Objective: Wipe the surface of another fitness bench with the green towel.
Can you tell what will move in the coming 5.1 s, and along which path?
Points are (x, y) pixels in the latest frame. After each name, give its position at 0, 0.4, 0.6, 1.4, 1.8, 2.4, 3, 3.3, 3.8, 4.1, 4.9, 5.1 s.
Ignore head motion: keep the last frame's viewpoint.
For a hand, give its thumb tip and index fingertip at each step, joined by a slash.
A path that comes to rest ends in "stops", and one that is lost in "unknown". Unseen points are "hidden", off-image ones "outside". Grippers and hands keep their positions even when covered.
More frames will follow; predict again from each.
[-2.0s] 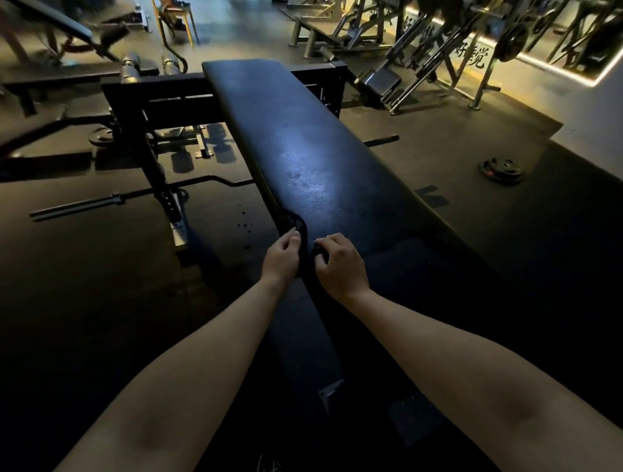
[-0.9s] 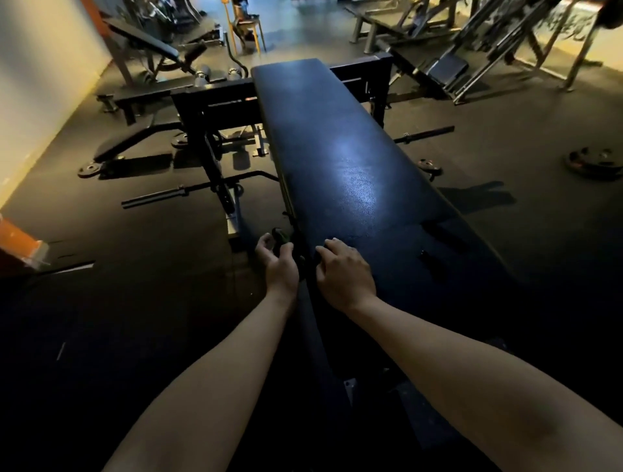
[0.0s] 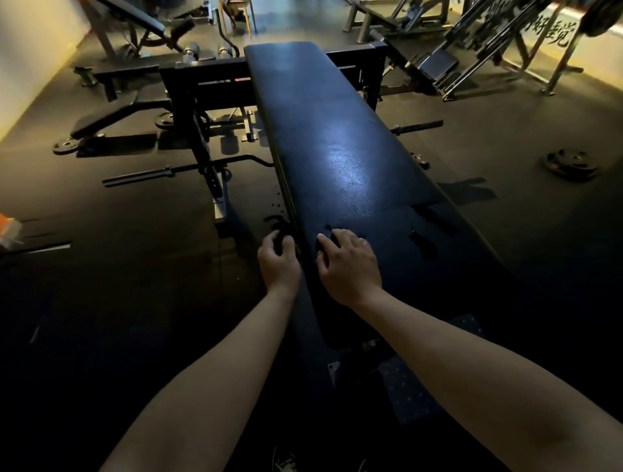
green and black towel: (280, 234) (307, 239) (314, 254) (357, 209) (284, 248) (289, 236) (372, 207) (329, 215) (395, 204) (393, 201) (432, 196) (408, 198)
left hand: (289, 236)/(283, 232) (304, 240)/(304, 239) (309, 261)/(309, 263) (324, 252)/(294, 233) (246, 253)/(226, 251) (314, 261)/(321, 253) (333, 251)/(316, 224) (327, 242)/(315, 226) (358, 235)/(344, 215) (364, 232)/(347, 212) (401, 230)/(379, 209) (400, 229)/(379, 209)
right hand: (320, 255)/(322, 238) (325, 253)/(323, 240) (326, 257)/(323, 243) (361, 221)/(359, 203) (296, 250)/(278, 244) (294, 245)/(285, 236) (387, 216)/(378, 203) (322, 233)/(314, 223) (405, 212)/(389, 208) (405, 216)/(390, 208) (446, 205)/(432, 197) (410, 212)/(394, 204)

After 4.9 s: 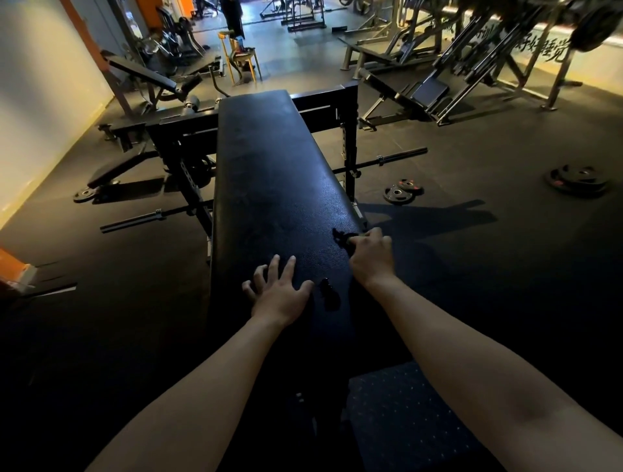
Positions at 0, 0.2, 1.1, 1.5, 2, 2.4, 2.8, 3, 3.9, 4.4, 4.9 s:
green and black towel: (348, 240) (319, 244) (311, 263) (367, 246) (318, 256) (318, 258) (294, 261) (326, 257) (257, 286) (182, 348) (186, 314)
left hand: (308, 279)/(292, 256) (308, 278)/(293, 256) (297, 285)/(289, 260) (247, 297)/(233, 273) (248, 298)/(233, 275) (249, 300)/(234, 275) (242, 308)/(214, 281) (238, 318)/(203, 288) (224, 351)/(204, 320) (167, 343)/(178, 324) (177, 315)/(174, 299)
right hand: (360, 249)/(351, 241) (320, 259)/(308, 250) (327, 267)/(315, 259) (374, 266)/(368, 255) (336, 267)/(324, 254) (307, 276)/(307, 272) (308, 273)/(306, 254) (330, 276)/(338, 265) (272, 287)/(271, 276) (179, 351)/(177, 342) (247, 344)/(245, 317)

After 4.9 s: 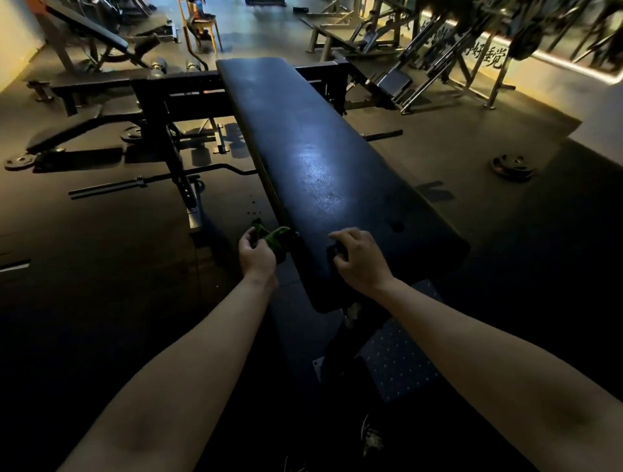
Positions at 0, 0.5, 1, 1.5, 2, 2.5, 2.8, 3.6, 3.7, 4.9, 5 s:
green and black towel: (272, 239) (298, 256) (287, 260) (308, 300) (334, 259) (339, 235) (291, 273) (311, 267) (316, 268) (331, 281) (343, 282)
left hand: (264, 240)/(259, 227) (305, 261)/(303, 261) (295, 265)/(290, 249) (315, 308)/(308, 298) (343, 268)/(315, 231) (336, 288)/(300, 268) (318, 297)/(308, 274) (337, 301)/(312, 260) (336, 300)/(311, 261) (324, 280)/(326, 266) (324, 280)/(320, 264)
right hand: (340, 256)/(332, 237) (337, 259)/(333, 243) (339, 262)/(334, 246) (340, 261)/(332, 249) (340, 259)/(331, 234) (344, 242)/(338, 229) (303, 285)/(281, 270) (320, 275)/(308, 263) (330, 277)/(316, 261) (337, 318)/(324, 284) (350, 315)/(337, 283)

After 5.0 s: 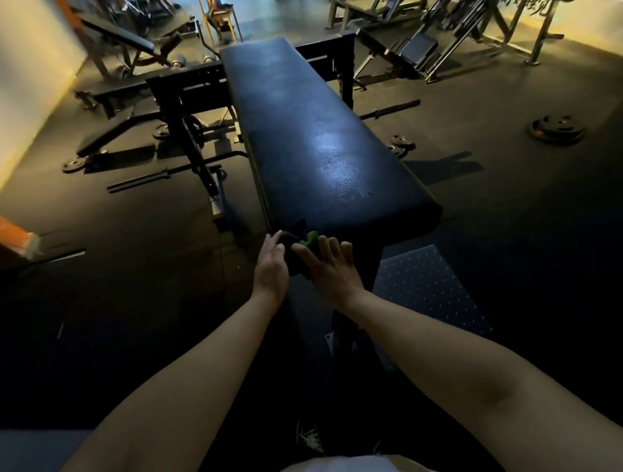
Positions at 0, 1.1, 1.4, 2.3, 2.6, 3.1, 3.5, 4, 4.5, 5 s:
green and black towel: (305, 245) (375, 216) (326, 217) (337, 177) (356, 168) (346, 179) (413, 164) (396, 180) (417, 186) (366, 227)
left hand: (281, 242)/(283, 230) (325, 245)/(308, 220) (321, 235)/(303, 214) (314, 210)/(296, 191) (314, 210)/(297, 191) (329, 207)/(314, 190) (381, 208)/(366, 188) (379, 209)/(366, 193) (438, 200)/(412, 183) (373, 245)/(356, 233)
right hand: (311, 276)/(299, 246) (392, 228)/(391, 209) (332, 232)/(317, 217) (344, 191)/(331, 187) (348, 187)/(345, 178) (352, 192)/(339, 188) (423, 175)/(409, 167) (407, 193)/(386, 185) (420, 187)/(404, 172) (416, 203)/(405, 188)

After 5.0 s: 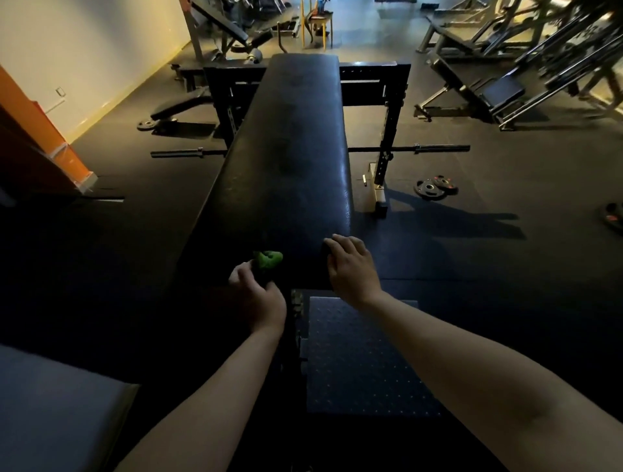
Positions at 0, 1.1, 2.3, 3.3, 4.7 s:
green and black towel: (267, 263) (365, 256) (360, 207) (358, 206) (359, 191)
left hand: (267, 282)/(254, 265) (374, 264)/(361, 256) (343, 256)/(329, 243) (342, 232)/(328, 225) (354, 226)/(335, 209)
right hand: (329, 255)/(328, 236) (369, 243)/(357, 241) (368, 219)/(366, 212) (353, 207)/(351, 213) (357, 189)/(358, 188)

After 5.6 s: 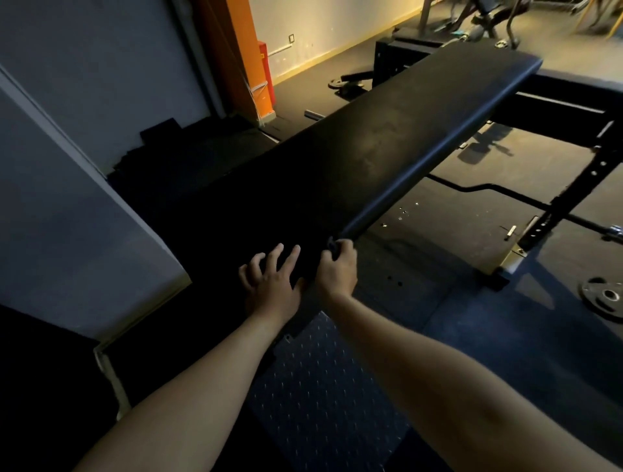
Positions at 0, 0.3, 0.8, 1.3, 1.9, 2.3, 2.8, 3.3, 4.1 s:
green and black towel: (333, 247) (332, 262) (327, 249) (355, 199) (363, 188) (322, 237) (363, 207) (384, 207) (399, 186)
left hand: (301, 274)/(294, 243) (302, 274)/(294, 242) (305, 274)/(294, 240) (320, 258)/(309, 233) (319, 258)/(299, 235) (318, 266)/(300, 235) (327, 253)/(307, 233) (340, 238)/(337, 213) (353, 224)/(343, 204)
right hand: (326, 250)/(328, 246) (325, 267)/(325, 259) (323, 253)/(319, 250) (356, 204)/(355, 203) (367, 193)/(361, 185) (327, 241)/(322, 230) (366, 217)/(363, 203) (385, 217)/(383, 203) (399, 190)/(404, 180)

